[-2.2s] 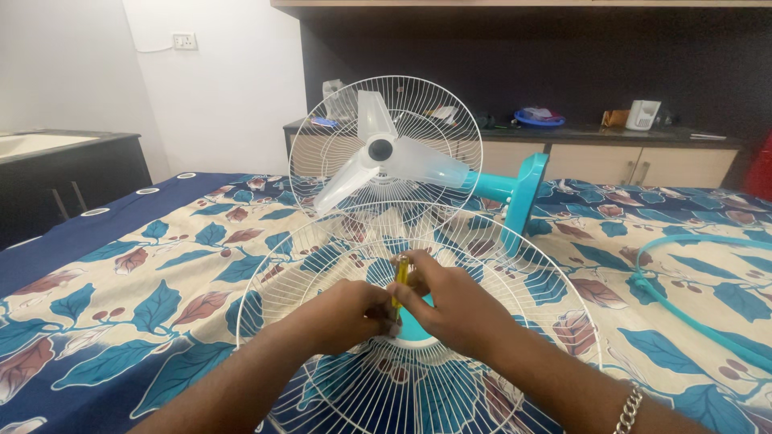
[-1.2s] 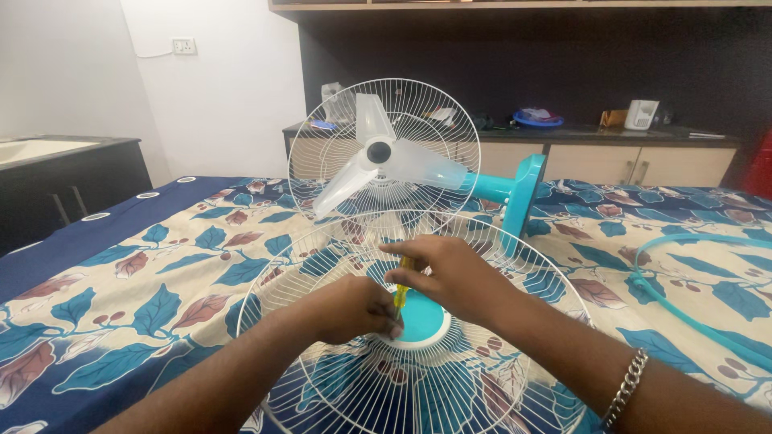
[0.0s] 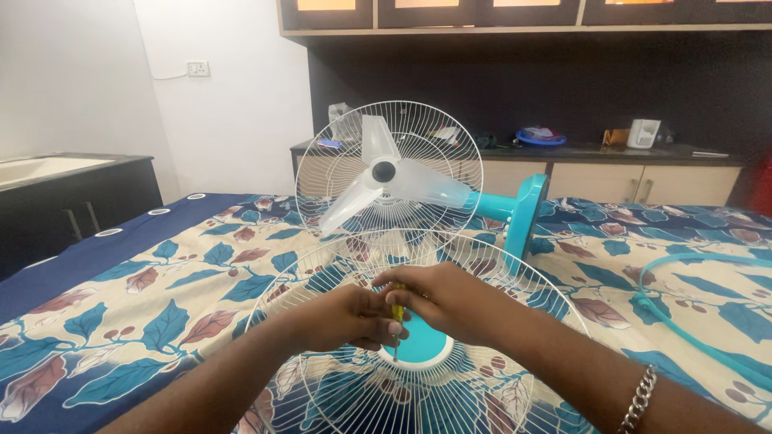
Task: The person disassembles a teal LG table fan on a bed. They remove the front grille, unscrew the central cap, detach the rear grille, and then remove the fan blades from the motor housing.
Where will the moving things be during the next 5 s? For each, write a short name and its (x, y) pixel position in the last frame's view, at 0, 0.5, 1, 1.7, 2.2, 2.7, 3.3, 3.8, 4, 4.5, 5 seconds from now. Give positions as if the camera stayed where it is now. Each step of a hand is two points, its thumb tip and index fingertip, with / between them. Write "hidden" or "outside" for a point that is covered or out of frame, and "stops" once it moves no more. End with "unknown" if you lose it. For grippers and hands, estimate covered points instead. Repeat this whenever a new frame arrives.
yellow-handled screwdriver: (397, 317) (396, 320) (396, 318) (395, 318) (391, 319) (394, 320) (400, 320) (383, 308) (390, 316) stops
left hand: (396, 325)/(401, 323) (399, 335)/(399, 331) (395, 329)/(402, 319) (398, 332)/(404, 299) (406, 342)/(406, 286) (402, 336)/(416, 288) (392, 328)/(404, 298) (395, 326)/(397, 285) (390, 334)/(404, 297) (402, 337)/(410, 312) (386, 364)/(395, 333)

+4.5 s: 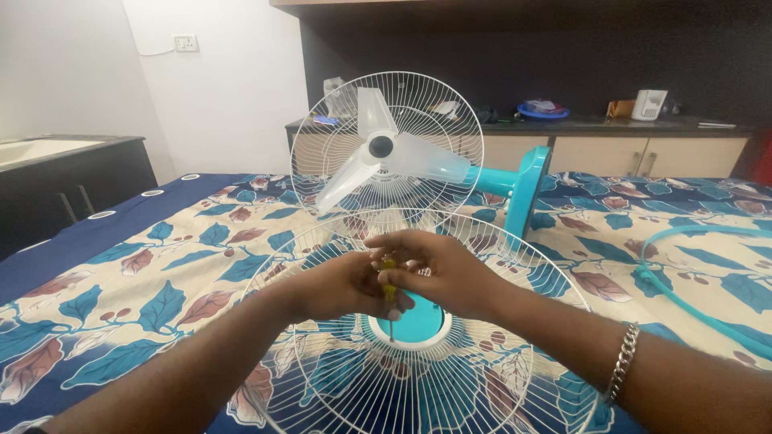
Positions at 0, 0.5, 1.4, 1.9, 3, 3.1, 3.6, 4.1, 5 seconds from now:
yellow-handled screwdriver: (390, 292) (391, 293) (426, 251) (442, 289) (537, 221) (567, 219) (641, 264) (760, 260) (566, 242)
white wire front fan grille: (410, 318) (410, 318) (410, 318) (410, 318) (411, 313) (413, 309) (467, 287) (544, 236) (397, 285)
round teal center cap: (411, 317) (411, 317) (411, 317) (411, 317) (411, 317) (411, 317) (411, 317) (411, 314) (145, 175)
left hand: (401, 312)/(409, 288) (385, 339)/(394, 309) (380, 344)/(406, 328) (400, 285)/(415, 260) (288, 240)/(287, 255) (289, 232)/(295, 240) (327, 186)/(339, 204) (401, 348)/(399, 284) (118, 178)/(107, 178)
right hand: (389, 277)/(368, 253) (390, 279)/(370, 263) (407, 253)/(400, 252) (415, 263)/(409, 290) (519, 228)/(523, 239) (545, 222)/(545, 244) (615, 262)/(620, 273) (716, 248)/(698, 275) (538, 237)/(536, 253)

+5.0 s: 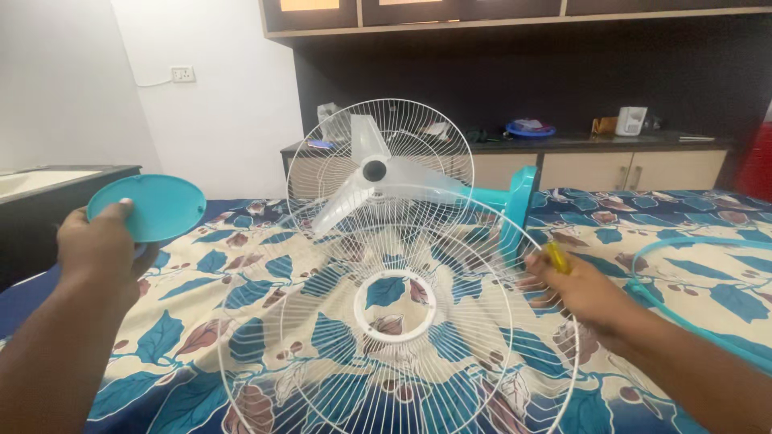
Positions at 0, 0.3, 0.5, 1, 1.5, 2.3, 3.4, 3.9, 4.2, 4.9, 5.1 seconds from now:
yellow-handled screwdriver: (557, 259) (524, 277) (543, 268) (658, 268) (752, 312) (696, 340) (754, 343) (759, 252) (698, 220) (546, 153) (537, 148)
white wire front fan grille: (394, 306) (380, 319) (385, 320) (378, 324) stops
round teal center cap: (147, 207) (263, 232) (365, 258) (581, 270) (676, 325) (680, 347) (651, 352) stops
teal plastic grille rim ring: (714, 295) (714, 295) (714, 295) (714, 295) (714, 295) (714, 295) (714, 295) outside (683, 111) (350, 167) (312, 175)
left hand: (121, 210)/(109, 210) (241, 225)/(239, 221) (343, 250)/(342, 242) (542, 258)/(530, 245) (603, 315)/(595, 290) (624, 354)/(627, 323) (606, 321)/(608, 311) (573, 224)/(547, 185) (501, 194)/(521, 156) (427, 205)/(424, 220) (381, 138)/(403, 150)
right hand: (529, 256)/(529, 270) (504, 282)/(504, 290) (513, 278)/(519, 281) (618, 262)/(617, 285) (704, 319)/(712, 340) (679, 362)/(666, 349) (732, 358)/(747, 344) (736, 256)/(741, 235) (681, 230)/(675, 202) (517, 158)/(511, 133) (499, 150)/(494, 150)

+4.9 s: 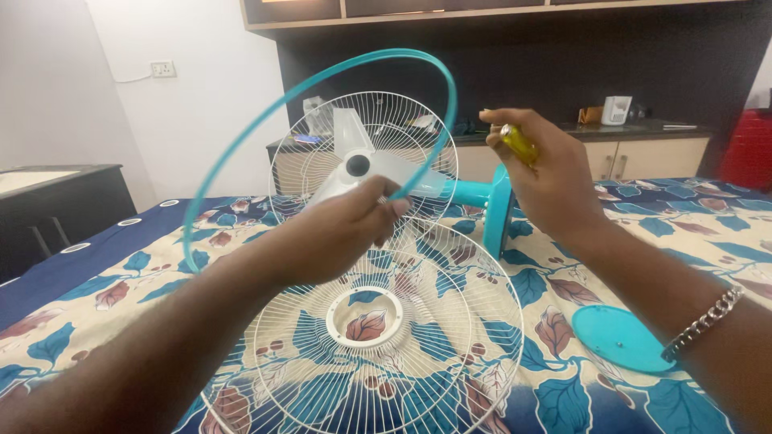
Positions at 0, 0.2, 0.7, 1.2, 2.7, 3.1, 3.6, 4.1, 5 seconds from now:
yellow-handled screwdriver: (520, 145) (510, 140) (428, 243) (514, 169) (469, 229) (468, 267) (439, 299) stops
teal plastic grille rim ring: (321, 163) (282, 173) (314, 74) (393, 135) (395, 152) (386, 165) (383, 157) (384, 154) (417, 188)
left hand: (403, 199)/(402, 214) (354, 133)/(378, 145) (189, 39)/(268, 86) (312, 202)/(335, 196) (369, 322)/(385, 311) (375, 318)/(384, 310) (381, 326)/(392, 316) (381, 321)/(394, 311) (379, 327)/(397, 307)
right hand: (491, 150)/(485, 126) (474, 142)/(470, 143) (422, 171)/(377, 227) (480, 169)/(472, 184) (437, 234)/(436, 240) (452, 245)/(461, 281) (413, 306)/(413, 306) (417, 317)/(426, 305) (426, 307)/(420, 304)

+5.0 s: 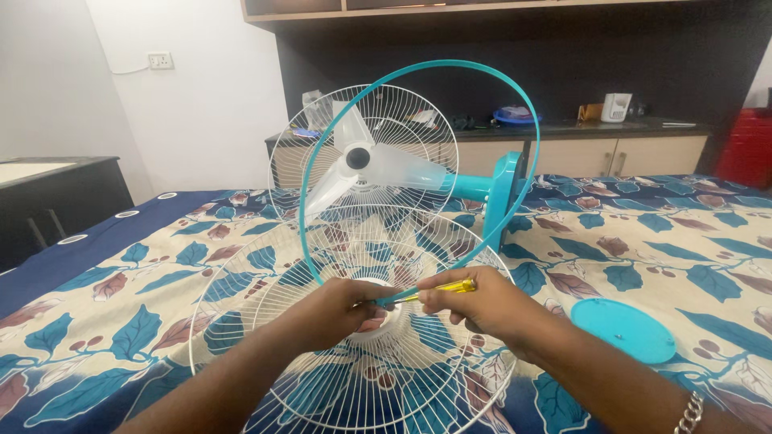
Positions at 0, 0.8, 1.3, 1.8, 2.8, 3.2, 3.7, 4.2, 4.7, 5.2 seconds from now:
yellow-handled screwdriver: (439, 289) (427, 294) (422, 296) (423, 296) (424, 294) (428, 280) (426, 277) (419, 280) (428, 282) (426, 283)
teal plastic grille rim ring: (419, 178) (411, 189) (405, 190) (405, 179) (407, 190) (397, 186) (360, 190) (387, 195) stops
left hand: (379, 317)/(397, 297) (367, 309)/(386, 291) (363, 306)/(388, 290) (366, 303)/(383, 289) (373, 298)/(388, 277) (371, 287)/(385, 260) (368, 285)/(376, 270) (371, 296)/(365, 294) (370, 286)/(366, 280) (371, 293)/(363, 297)
right hand: (426, 296)/(420, 294) (425, 293)/(435, 304) (428, 287)/(432, 300) (433, 286)/(430, 306) (429, 280)/(437, 317) (427, 289)/(431, 283) (424, 281)/(425, 287) (430, 272)/(431, 290) (440, 265)/(443, 307) (432, 276)/(435, 295)

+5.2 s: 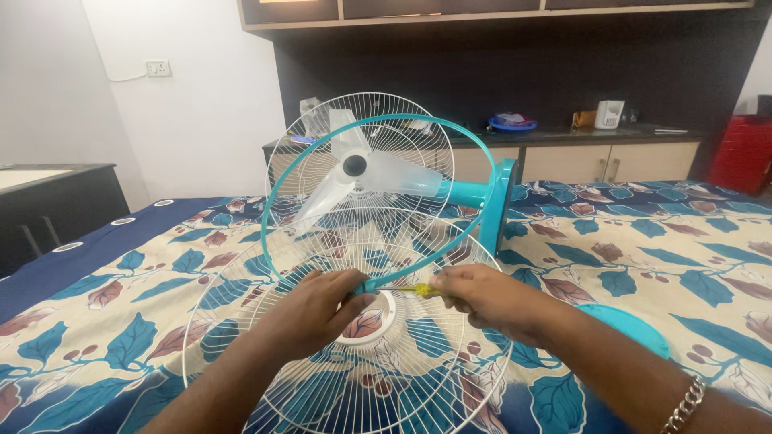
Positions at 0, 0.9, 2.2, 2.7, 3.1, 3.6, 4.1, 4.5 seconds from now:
yellow-handled screwdriver: (423, 289) (429, 283) (432, 294) (431, 292) (426, 287) (429, 288) (430, 288) (427, 272)
left hand: (368, 299)/(361, 303) (371, 311)/(370, 304) (374, 311)/(370, 300) (374, 308)/(372, 301) (375, 308)/(373, 299) (372, 305)/(370, 297) (373, 305)/(369, 297) (370, 293)/(367, 283)
right hand: (429, 282)/(433, 300) (426, 286)/(430, 294) (433, 279)/(435, 316) (433, 275)/(442, 311) (432, 291)/(434, 295) (439, 277)/(442, 297) (441, 267)/(444, 307) (434, 257)/(435, 287)

